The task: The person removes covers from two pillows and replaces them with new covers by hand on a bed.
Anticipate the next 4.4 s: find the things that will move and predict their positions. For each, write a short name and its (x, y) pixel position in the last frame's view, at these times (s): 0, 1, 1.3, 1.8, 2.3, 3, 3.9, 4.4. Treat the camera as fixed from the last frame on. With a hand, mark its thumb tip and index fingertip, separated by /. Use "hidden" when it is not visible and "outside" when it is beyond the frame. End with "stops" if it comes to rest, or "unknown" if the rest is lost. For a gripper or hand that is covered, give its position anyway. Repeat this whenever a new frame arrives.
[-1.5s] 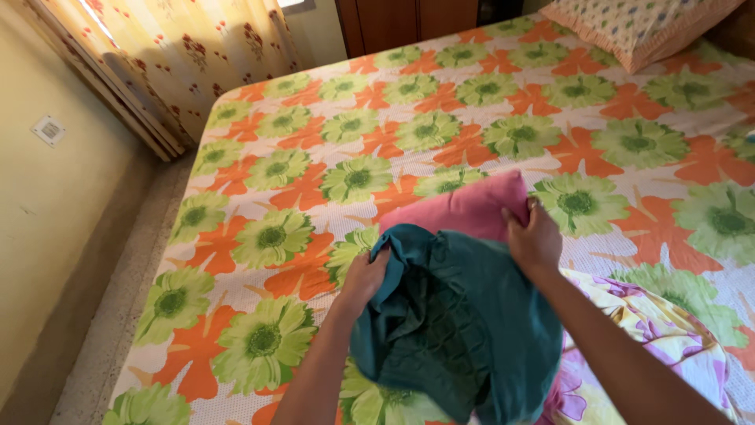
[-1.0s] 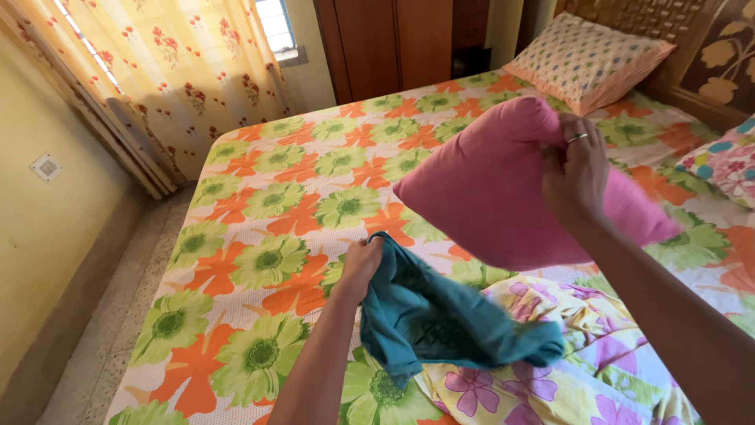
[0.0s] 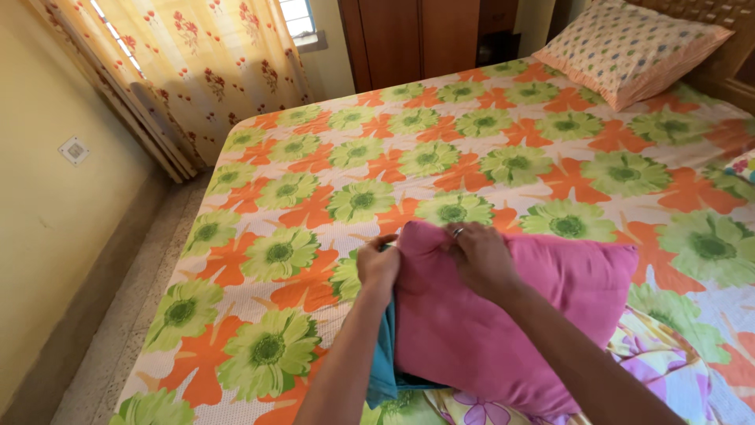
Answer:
teal embroidered cushion cover: (383, 348) (371, 331) (383, 337) (404, 325) (419, 350) (412, 321) (415, 315) (430, 327)
left hand: (391, 252)/(393, 238) (419, 299)/(422, 292) (437, 341)/(420, 309) (455, 332)/(447, 327) (401, 258)/(391, 261) (458, 256)/(451, 251) (427, 368)/(425, 357) (472, 403)/(463, 395)
right hand: (450, 246)/(447, 238) (416, 289)/(404, 264) (416, 286)/(416, 259) (423, 283)/(427, 254) (421, 284)/(419, 269) (430, 314)/(421, 292) (443, 329)/(466, 326) (516, 351)/(534, 364)

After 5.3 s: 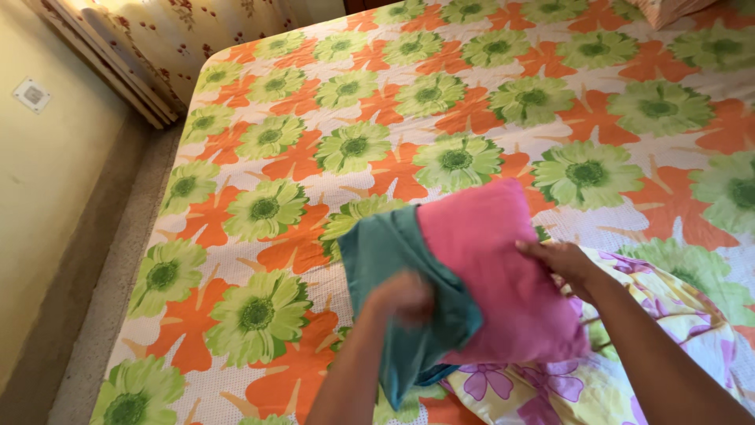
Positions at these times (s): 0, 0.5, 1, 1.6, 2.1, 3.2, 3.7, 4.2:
pink cushion insert: (493, 274) (394, 265) (414, 265) (442, 276) (452, 263) (439, 268) (440, 256) (436, 240)
teal embroidered cushion cover: (403, 295) (444, 317) (477, 315) (351, 294) (355, 296) (361, 261) (359, 279) (350, 271)
left hand: (424, 302)/(423, 314) (406, 212)/(359, 182) (428, 218)/(386, 187) (470, 236)/(436, 198) (506, 253)/(502, 203) (473, 210)/(448, 191) (494, 258)/(463, 219) (515, 282)/(495, 228)
right hand: (519, 246)/(528, 259) (432, 243)/(429, 242) (457, 308)/(455, 288) (486, 267)/(486, 257) (503, 255)/(502, 243) (505, 245)/(505, 229) (534, 273)/(534, 265) (524, 236)/(526, 236)

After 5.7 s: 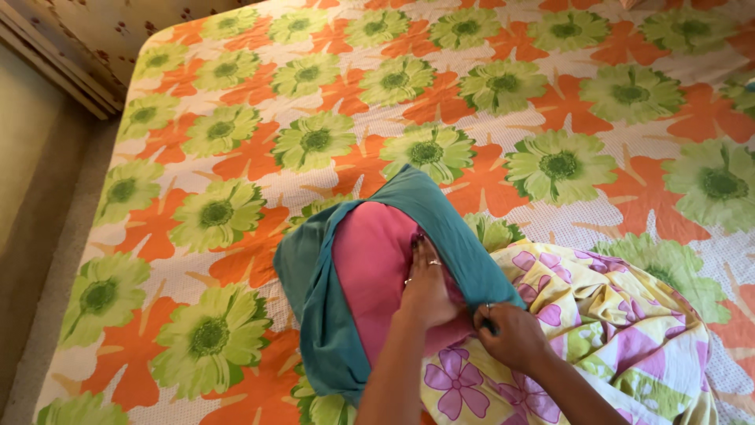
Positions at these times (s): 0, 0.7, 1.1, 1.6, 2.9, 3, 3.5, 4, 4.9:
pink cushion insert: (389, 277) (426, 249) (426, 249) (426, 249) (426, 249) (426, 249) (426, 249) (423, 234) (433, 288)
teal embroidered cushion cover: (330, 289) (336, 293) (354, 285) (373, 295) (386, 291) (385, 294) (385, 298) (392, 283) (382, 284)
left hand: (468, 300)/(436, 240) (330, 311)/(298, 304) (419, 297)/(400, 281) (469, 339)/(458, 314) (412, 394)/(417, 389) (418, 403)/(421, 395) (428, 376)/(429, 380) (395, 221)/(382, 214) (405, 231)/(394, 212)
right hand: (481, 328)/(480, 323) (466, 305)/(474, 280) (472, 302)/(472, 277) (470, 295)/(476, 285) (481, 303)/(482, 293) (483, 299)/(484, 290) (478, 301)/(478, 294) (436, 237)/(450, 223) (424, 257)/(427, 258)

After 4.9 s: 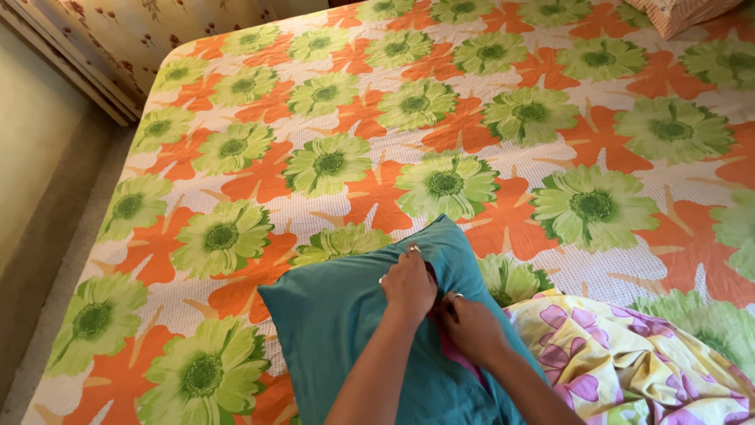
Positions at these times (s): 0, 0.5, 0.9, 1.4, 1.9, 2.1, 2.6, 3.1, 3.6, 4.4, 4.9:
pink cushion insert: (453, 342) (461, 329) (459, 343) (437, 304) (423, 301) (420, 299) (426, 304) (445, 391) hidden hidden hidden
teal embroidered cushion cover: (395, 331) (403, 337) (404, 343) (401, 345) (400, 340) (397, 339) (402, 340) (402, 324) (433, 264) (432, 335) (438, 340)
left hand: (423, 272)/(412, 249) (437, 300)/(422, 265) (441, 298)/(435, 284) (476, 311)/(449, 312) (431, 307)/(430, 315) (425, 308)/(425, 316) (435, 319)/(430, 317) (398, 270)/(385, 267) (391, 276)/(399, 275) (405, 326)/(372, 292) (447, 386)/(418, 335)
right hand: (444, 305)/(446, 304) (474, 311)/(489, 307) (471, 336)/(473, 332) (464, 361)/(476, 363) (453, 354)/(463, 355) (436, 369)/(443, 369) (486, 336)/(500, 336) (451, 294)/(488, 263) (435, 334)/(435, 281) (507, 319)/(537, 318) (540, 357)/(563, 339)

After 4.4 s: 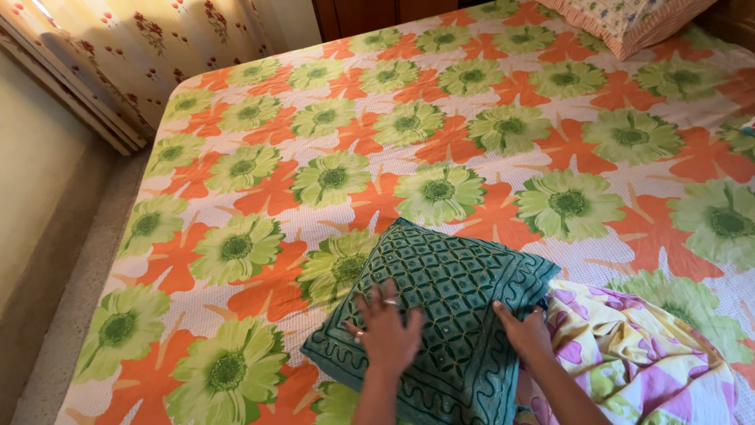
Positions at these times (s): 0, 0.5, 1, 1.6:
left hand: (411, 309)/(380, 282) (450, 356)/(423, 316) (446, 358)/(422, 324) (427, 318)/(407, 292)
right hand: (499, 305)/(525, 304) (530, 338)/(549, 323) (454, 316)/(458, 286) (471, 328)/(505, 299)

